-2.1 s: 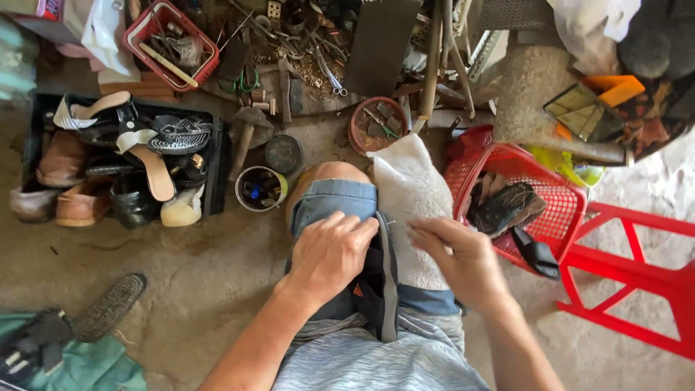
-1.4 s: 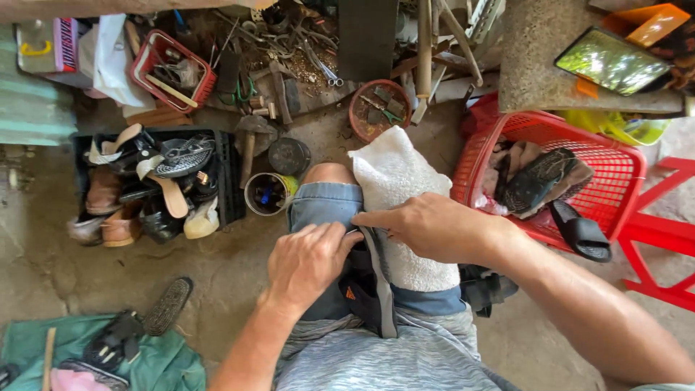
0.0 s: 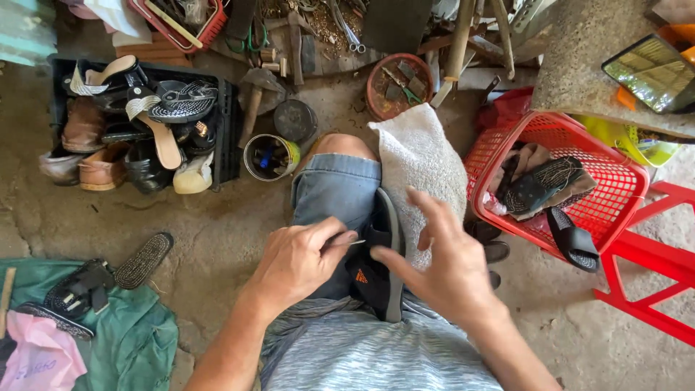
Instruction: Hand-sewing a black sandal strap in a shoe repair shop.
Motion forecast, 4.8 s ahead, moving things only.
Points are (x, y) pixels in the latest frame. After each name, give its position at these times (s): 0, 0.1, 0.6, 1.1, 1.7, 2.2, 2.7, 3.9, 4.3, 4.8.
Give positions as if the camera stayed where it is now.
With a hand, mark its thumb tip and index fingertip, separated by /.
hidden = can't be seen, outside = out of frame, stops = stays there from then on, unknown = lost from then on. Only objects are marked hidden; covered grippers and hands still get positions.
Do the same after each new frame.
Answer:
black sandal with grey sole and orange logo: (381, 257) (381, 260) (416, 269) (443, 277) (387, 256) (390, 228) (386, 241) (461, 254) (456, 256) (413, 250)
thin metal sewing awl: (347, 243) (343, 246) (412, 225) (417, 220) (295, 250) (326, 253) (305, 221) (437, 222) (430, 222) (380, 214)
thin dark sewing thread: hidden hidden hidden hidden hidden (426, 212) (460, 206) stops
left hand: (350, 236)/(332, 247) (348, 238)/(336, 257) (407, 218)/(396, 222) (413, 211)/(408, 215) (319, 263)/(324, 264) (361, 257)/(363, 267) (314, 223)/(320, 192) (406, 250)/(431, 224) (394, 249)/(426, 224) (347, 229)/(381, 208)
right hand: (377, 256)/(411, 191) (374, 248)/(403, 202) (441, 253)/(435, 241) (452, 244)/(442, 242) (383, 246)/(404, 220) (504, 215)/(496, 240) (386, 258)/(416, 224) (442, 232)/(450, 255) (438, 238)/(433, 233) (376, 239)/(407, 221)

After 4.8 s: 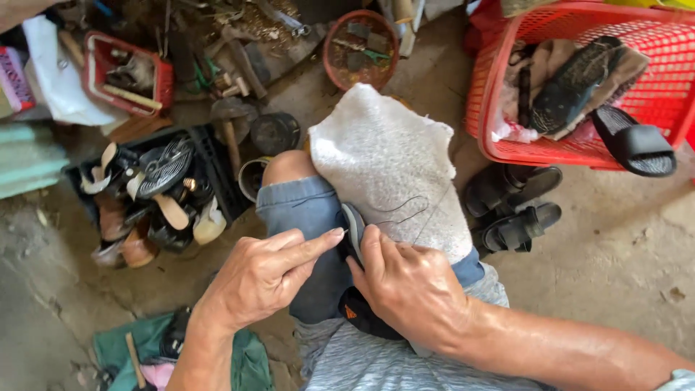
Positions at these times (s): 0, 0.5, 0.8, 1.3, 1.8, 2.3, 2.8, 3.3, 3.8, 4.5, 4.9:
black sandal with grey sole and orange logo: (359, 285) (361, 294) (360, 302) (362, 303) (361, 308) (348, 315) (348, 303) (343, 272) (345, 279) (352, 292) (353, 278)
thin metal sewing awl: (343, 231) hidden hidden hidden (308, 285) (303, 286) (304, 266) hidden hidden (345, 235) (346, 228)
thin dark sewing thread: (406, 206) (406, 206) (391, 216) (438, 204) (438, 204) (438, 204) (438, 204) (438, 204) (438, 204) (374, 250) (370, 222)
left hand: (317, 258)/(338, 229) (340, 236)/(354, 214) (303, 257)/(311, 246) (305, 257)/(309, 255) (312, 296)/(312, 282) (312, 300)/(300, 290) (296, 282)/(299, 261) (294, 268)/(314, 252) (309, 264)/(315, 250) (332, 248)/(341, 239) (342, 238)/(343, 235)
right hand: (348, 260)/(373, 230) (351, 252)/(376, 233) (436, 219)/(420, 213) (363, 249)/(363, 237) (326, 325)/(318, 229) (324, 326)/(316, 237) (326, 286)/(313, 212) (331, 272)/(303, 213) (333, 279)/(309, 200) (401, 275)/(395, 284) (373, 240)/(358, 217)

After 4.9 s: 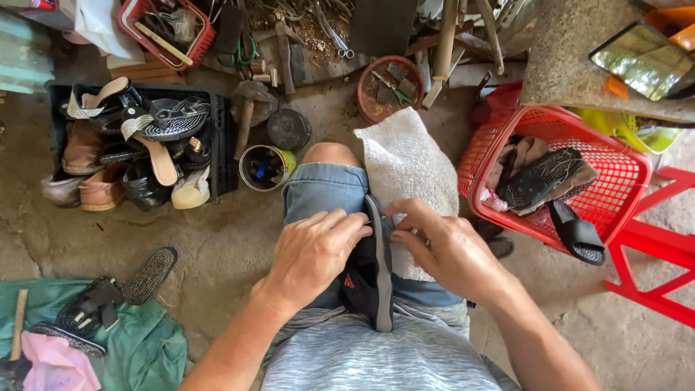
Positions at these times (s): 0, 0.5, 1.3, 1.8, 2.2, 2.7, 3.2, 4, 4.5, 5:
black sandal with grey sole and orange logo: (371, 265) (370, 261) (357, 256) (366, 262) (389, 268) (420, 287) (369, 258) (403, 264) (368, 288) (367, 264)
thin metal sewing awl: (371, 222) (332, 236) (288, 240) (341, 266) (384, 227) (408, 235) (293, 247) (352, 273) (320, 283) (317, 270)
thin dark sewing thread: (393, 223) (370, 221) (341, 218) hidden hidden hidden (355, 222) (418, 251) (390, 245) (365, 239)
left hand: (367, 229)/(364, 228) (359, 241)/(312, 246) (315, 238)/(298, 261) (335, 257)/(328, 266) (376, 215)/(371, 214) (398, 223)/(396, 224) (326, 245)/(331, 251) (375, 266)/(381, 271) (352, 270)/(366, 270) (349, 263)/(357, 262)
right hand: (397, 237)/(389, 213) (402, 223)/(366, 206) (423, 286)/(408, 285) (359, 261)/(381, 207) (405, 253)/(408, 213) (421, 258)/(419, 223) (367, 261)/(396, 225) (425, 273)/(435, 247) (360, 233)/(379, 232) (470, 311)/(467, 307)

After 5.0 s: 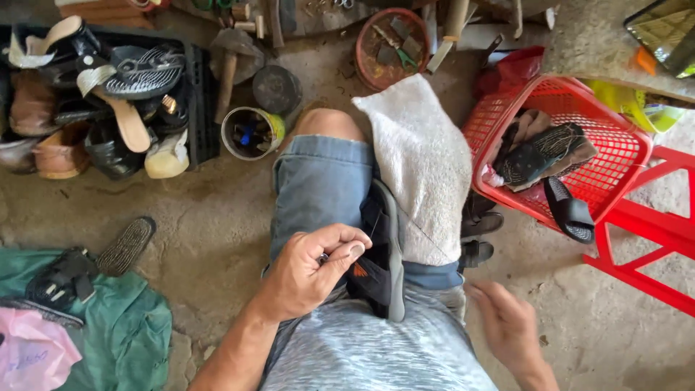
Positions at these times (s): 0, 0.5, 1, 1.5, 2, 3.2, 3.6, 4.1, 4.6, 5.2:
black sandal with grey sole and orange logo: (380, 252) (377, 265) (441, 277) (448, 266) (446, 265) (390, 247) (395, 245) (398, 260) (402, 263) (397, 268)
thin metal sewing awl: (325, 257) (334, 269) (361, 234) (440, 243) (449, 230) (383, 203) (377, 204) (368, 206) (375, 207) (366, 211)
thin dark sewing thread: (375, 223) (362, 226) (381, 214) (404, 201) (404, 201) (404, 201) (404, 201) (443, 181) (422, 205) (375, 211)
left hand: (361, 250)/(369, 249) (347, 254)/(355, 244) (370, 238)/(378, 221) (402, 277)/(436, 249) (416, 260)/(442, 233) (341, 218)/(384, 200) (361, 204)/(388, 189) (364, 208)/(361, 209) (389, 227)/(376, 202) (391, 229)/(351, 218)
right hand: (473, 295)/(470, 291) (365, 241)/(397, 237) (453, 262)/(444, 252) (455, 246)/(456, 260) (449, 245)/(459, 259) (383, 237)/(406, 204) (380, 232)/(409, 199) (475, 195)/(482, 188) (446, 231)/(438, 224) (433, 209)/(371, 191)

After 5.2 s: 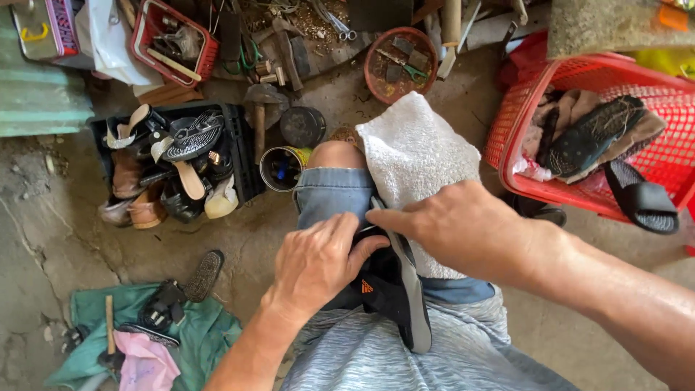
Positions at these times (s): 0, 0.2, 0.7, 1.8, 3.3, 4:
black sandal with grey sole and orange logo: (399, 280) (392, 276) (390, 270) (403, 267) (405, 267) (396, 264)
thin metal sewing awl: (362, 229) (339, 237) (302, 253) (394, 214) (396, 228) (295, 276)
thin dark sewing thread: (369, 228) (359, 231) (337, 237) (390, 231) (389, 234) (358, 232)
left hand: (386, 244)/(349, 237) (372, 248)/(316, 255) (314, 262)/(284, 273) (372, 203)/(378, 191) (386, 199)/(384, 205) (323, 278)/(325, 281)
right hand: (431, 218)/(369, 209) (414, 228)/(377, 213) (431, 231)/(401, 200) (437, 272)/(412, 237) (434, 268)/(411, 235) (423, 265)/(400, 230)

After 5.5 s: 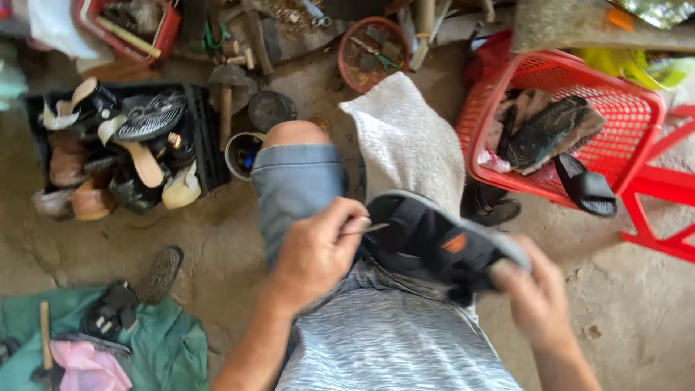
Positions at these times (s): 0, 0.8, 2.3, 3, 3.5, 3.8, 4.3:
black sandal with grey sole and orange logo: (440, 245) (467, 230) (447, 263) (464, 241) (467, 232) (467, 231) (475, 279)
thin metal sewing awl: (367, 229) hidden (400, 263) (444, 231) (448, 212) (445, 210) hidden
left hand: (362, 223)/(362, 220) (382, 270)/(394, 231) (424, 286)/(400, 263) (413, 259)/(430, 237) (419, 238)/(441, 218) (418, 238)/(439, 214) (375, 252)/(411, 222)
right hand: (498, 267)/(489, 244) (519, 226)/(482, 222) (503, 239)/(483, 235) (518, 222)/(497, 213) (519, 221)/(489, 220) (520, 222)/(491, 221) (470, 318)/(491, 251)

